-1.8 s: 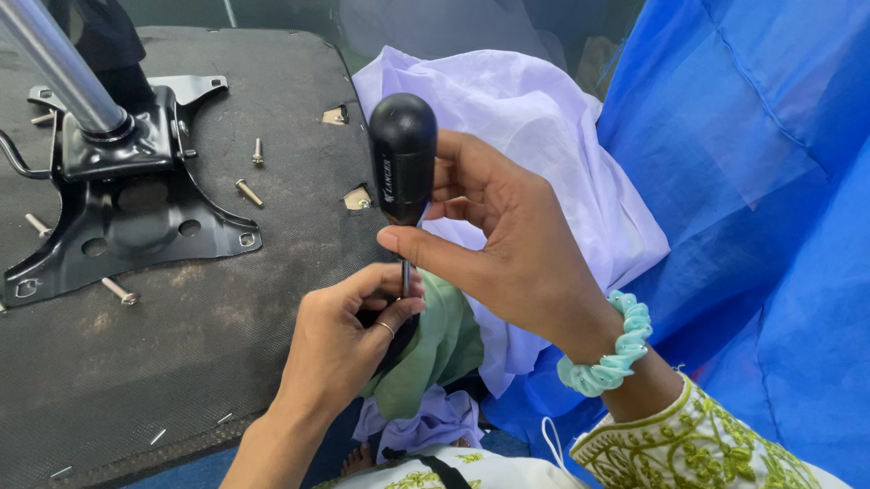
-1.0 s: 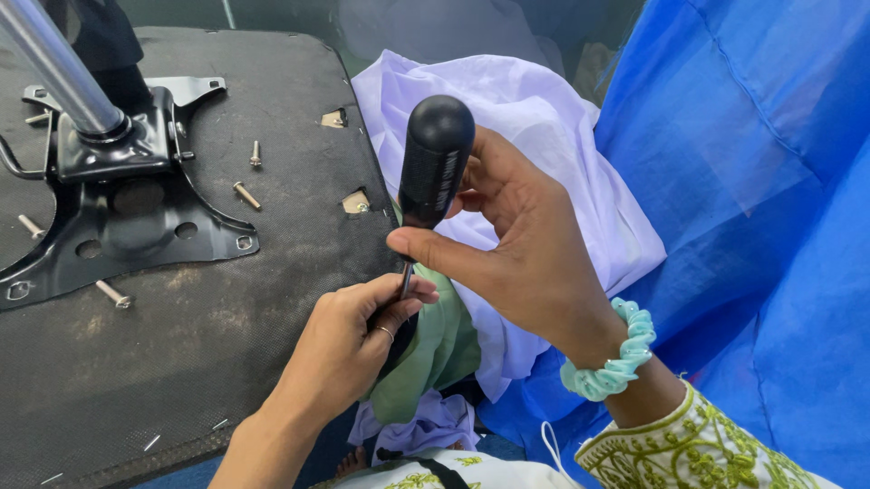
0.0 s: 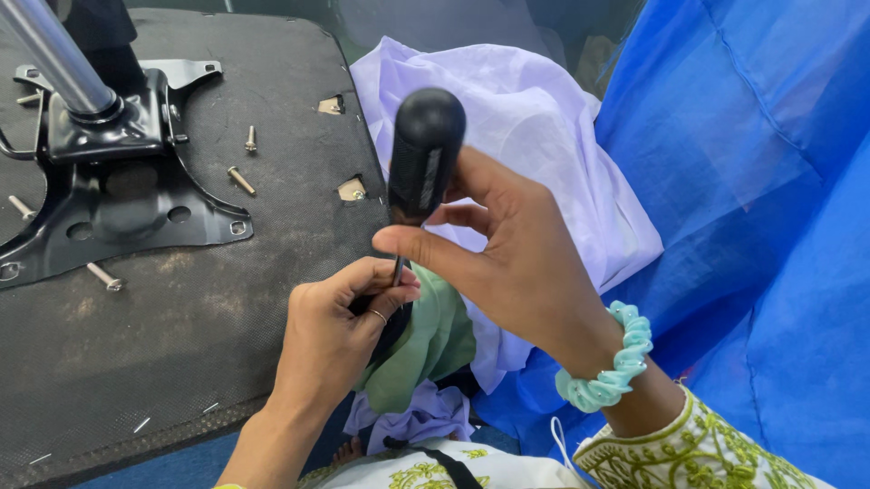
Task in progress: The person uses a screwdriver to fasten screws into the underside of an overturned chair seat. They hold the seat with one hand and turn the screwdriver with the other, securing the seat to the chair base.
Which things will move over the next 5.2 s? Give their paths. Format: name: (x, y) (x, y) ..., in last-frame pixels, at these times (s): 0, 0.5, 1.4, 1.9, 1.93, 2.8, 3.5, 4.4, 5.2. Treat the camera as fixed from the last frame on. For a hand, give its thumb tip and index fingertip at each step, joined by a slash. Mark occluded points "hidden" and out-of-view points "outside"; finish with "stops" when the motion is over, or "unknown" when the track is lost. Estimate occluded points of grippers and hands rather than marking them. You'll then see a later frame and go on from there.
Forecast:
black-handled screwdriver: (421, 170) (391, 195) (449, 156) (404, 187) (412, 185) (461, 188) (487, 172) (481, 177) (442, 159)
left hand: (408, 290)/(408, 278) (411, 295)/(403, 264) (408, 298)/(418, 276) (406, 294)/(411, 274) (407, 294)/(412, 274) (412, 297)/(413, 285) (410, 307)/(405, 251) (411, 297)/(408, 272) (422, 303)/(415, 279)
right hand: (390, 244)/(396, 200) (383, 266)/(379, 197) (419, 224)/(418, 125) (397, 260)/(384, 186) (400, 259)/(387, 184) (383, 230)/(394, 188) (453, 226)/(452, 130) (430, 235)/(462, 153) (410, 228)/(432, 148)

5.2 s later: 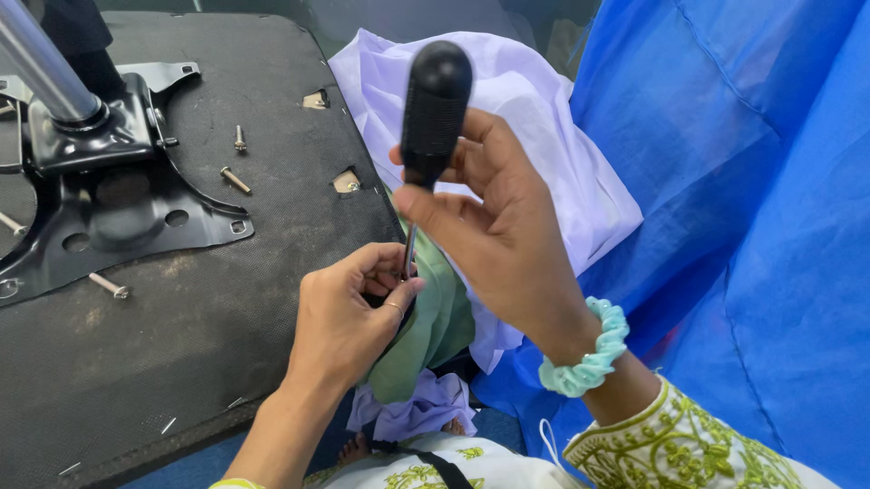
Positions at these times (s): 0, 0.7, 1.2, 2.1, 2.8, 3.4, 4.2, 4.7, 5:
black-handled screwdriver: (431, 133) (395, 134) (429, 136) (465, 156) (450, 124) (440, 120) (511, 143) (482, 134) (504, 147)
left hand: (419, 283)/(411, 260) (425, 286)/(405, 268) (403, 281)/(417, 251) (412, 287)/(410, 266) (410, 282)/(403, 270) (427, 286)/(387, 278) (418, 288)/(397, 267) (397, 282)/(399, 262) (402, 289)/(388, 271)
right hand: (404, 201)/(421, 123) (404, 211)/(406, 135) (397, 212)/(412, 130) (421, 216)/(430, 132) (412, 198)/(425, 139) (405, 194)/(421, 131) (443, 210)/(501, 109) (445, 210)/(456, 150) (447, 200)/(446, 146)

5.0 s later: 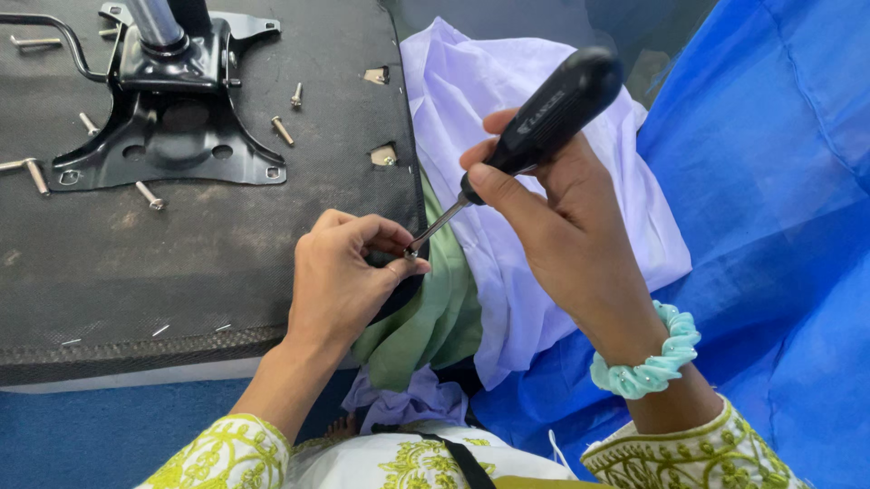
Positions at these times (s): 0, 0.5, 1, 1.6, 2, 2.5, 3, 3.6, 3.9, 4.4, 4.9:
black-handled screwdriver: (538, 129) (504, 129) (465, 123) (471, 115) (457, 123) (447, 114) (468, 119) (480, 120) (456, 126) (454, 109) (478, 113)
silver screw: (411, 253) (399, 268) (395, 271) (400, 270) (399, 274) (399, 265) (401, 265) (407, 267) (409, 266) (406, 266) (412, 260)
left hand: (415, 262)/(405, 242) (415, 278)/(395, 265) (404, 282)/(400, 255) (420, 281)/(383, 243) (407, 286)/(414, 233) (413, 276)/(383, 236) (421, 282)/(394, 258) (409, 279)/(412, 243) (417, 275)/(400, 247) (416, 274)/(413, 239) (418, 266)/(405, 250)
right hand: (473, 171)/(483, 120) (442, 191)/(453, 106) (444, 194)/(440, 74) (452, 183)/(443, 94) (435, 192)/(430, 95) (430, 185)/(436, 80) (424, 191)/(436, 90) (461, 197)/(460, 97) (433, 202)/(442, 109) (447, 178)/(452, 92) (445, 186)/(450, 121)

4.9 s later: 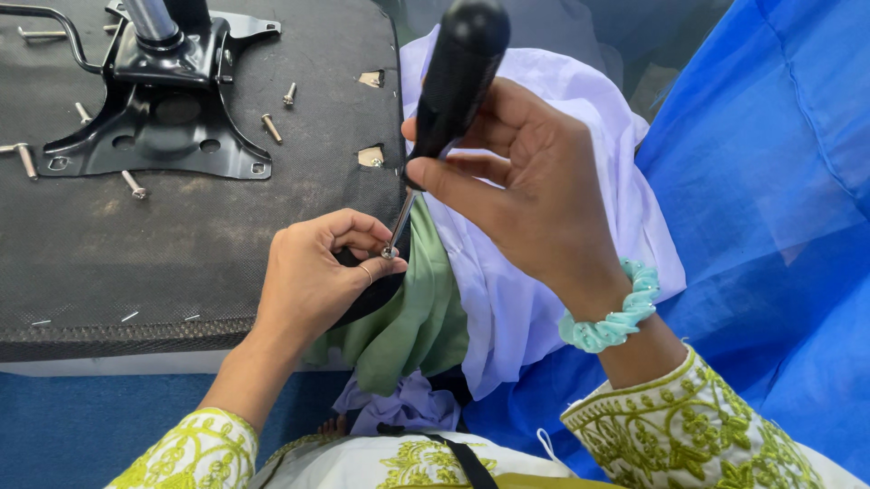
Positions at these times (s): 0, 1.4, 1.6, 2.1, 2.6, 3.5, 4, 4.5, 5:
black-handled screwdriver: (450, 98) (493, 104) (486, 105) (484, 106) (448, 109) (474, 101) (466, 93) (478, 131) (434, 89)
left hand: (396, 260)/(383, 243) (398, 246)/(397, 227) (398, 250)/(395, 231) (398, 247)/(397, 227) (405, 258)/(393, 234) (407, 257)/(393, 233) (388, 256)/(399, 231) stops
right hand: (414, 172)/(422, 105) (423, 161)/(460, 71) (419, 165)/(447, 94) (404, 165)/(435, 83) (390, 183)/(413, 108) (399, 161)/(436, 72) (413, 167)/(434, 119) (413, 194)/(418, 153) (411, 172)/(414, 119)

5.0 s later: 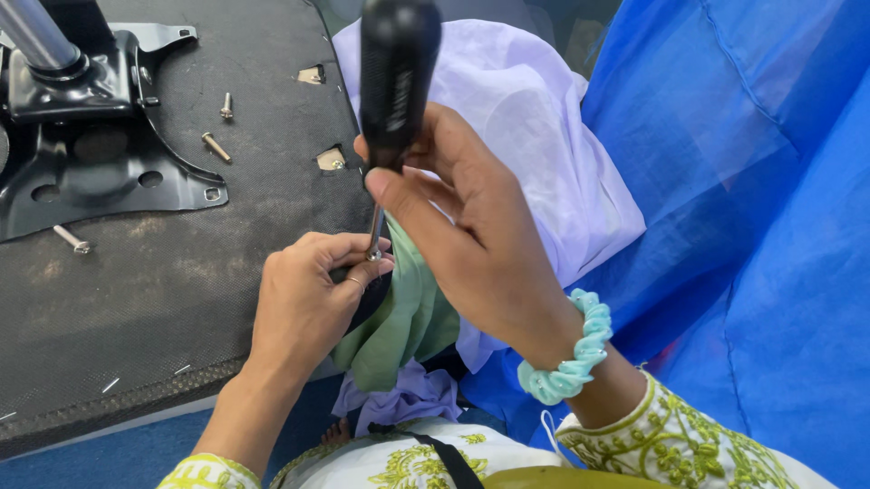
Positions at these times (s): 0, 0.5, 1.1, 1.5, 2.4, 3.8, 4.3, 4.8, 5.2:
black-handled screwdriver: (393, 98) (384, 96) (383, 109) (422, 103) (401, 110) (388, 32) (367, 27) (341, 25) (355, 24)
silver screw: (372, 257) (374, 263) (382, 261) (377, 258) (379, 280) hidden (247, 211) stops
left hand: (388, 266)/(380, 245) (382, 279)/(381, 253) (384, 270)/(383, 251) (395, 266)/(382, 252) (383, 283)/(372, 268) (294, 209)/(276, 170) (362, 215)/(336, 167) (350, 152)/(356, 146) (354, 152)/(360, 148)
right hand: (384, 189)/(376, 131) (359, 170)/(376, 85) (360, 191)/(377, 122) (350, 169)/(377, 103) (366, 204)/(370, 121) (340, 84)/(388, 16) (331, 94)/(365, 37) (320, 95)/(324, 40) (305, 31)/(342, 10)

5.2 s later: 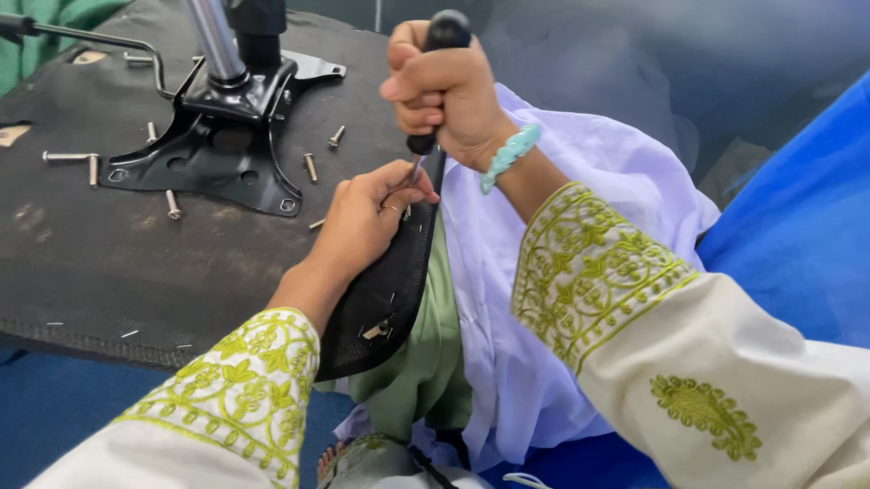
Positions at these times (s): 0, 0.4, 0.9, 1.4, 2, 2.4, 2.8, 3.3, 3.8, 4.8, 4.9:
black-handled screwdriver: (435, 84) (434, 81) (407, 98) (426, 89) (409, 86) (419, 81) (429, 91) (444, 96) (442, 87) (426, 92) (418, 104)
left hand: (417, 190)/(423, 188) (422, 198)/(427, 191) (409, 199)/(410, 180) (416, 198)/(419, 189) (404, 195)/(403, 185) (400, 195)/(399, 178) (406, 200)/(401, 192) (403, 187)/(411, 179) (411, 198)/(407, 192) (435, 206)/(426, 203) (428, 206)/(420, 193)
right hand: (391, 85)/(427, 72) (439, 94)/(444, 66) (349, 91)/(371, 121) (381, 106)/(416, 117) (396, 142)/(404, 92) (388, 136)/(414, 91) (394, 147)/(418, 95) (401, 146)/(421, 85) (410, 136)/(433, 85) (396, 147)/(397, 110) (396, 154)/(401, 115)

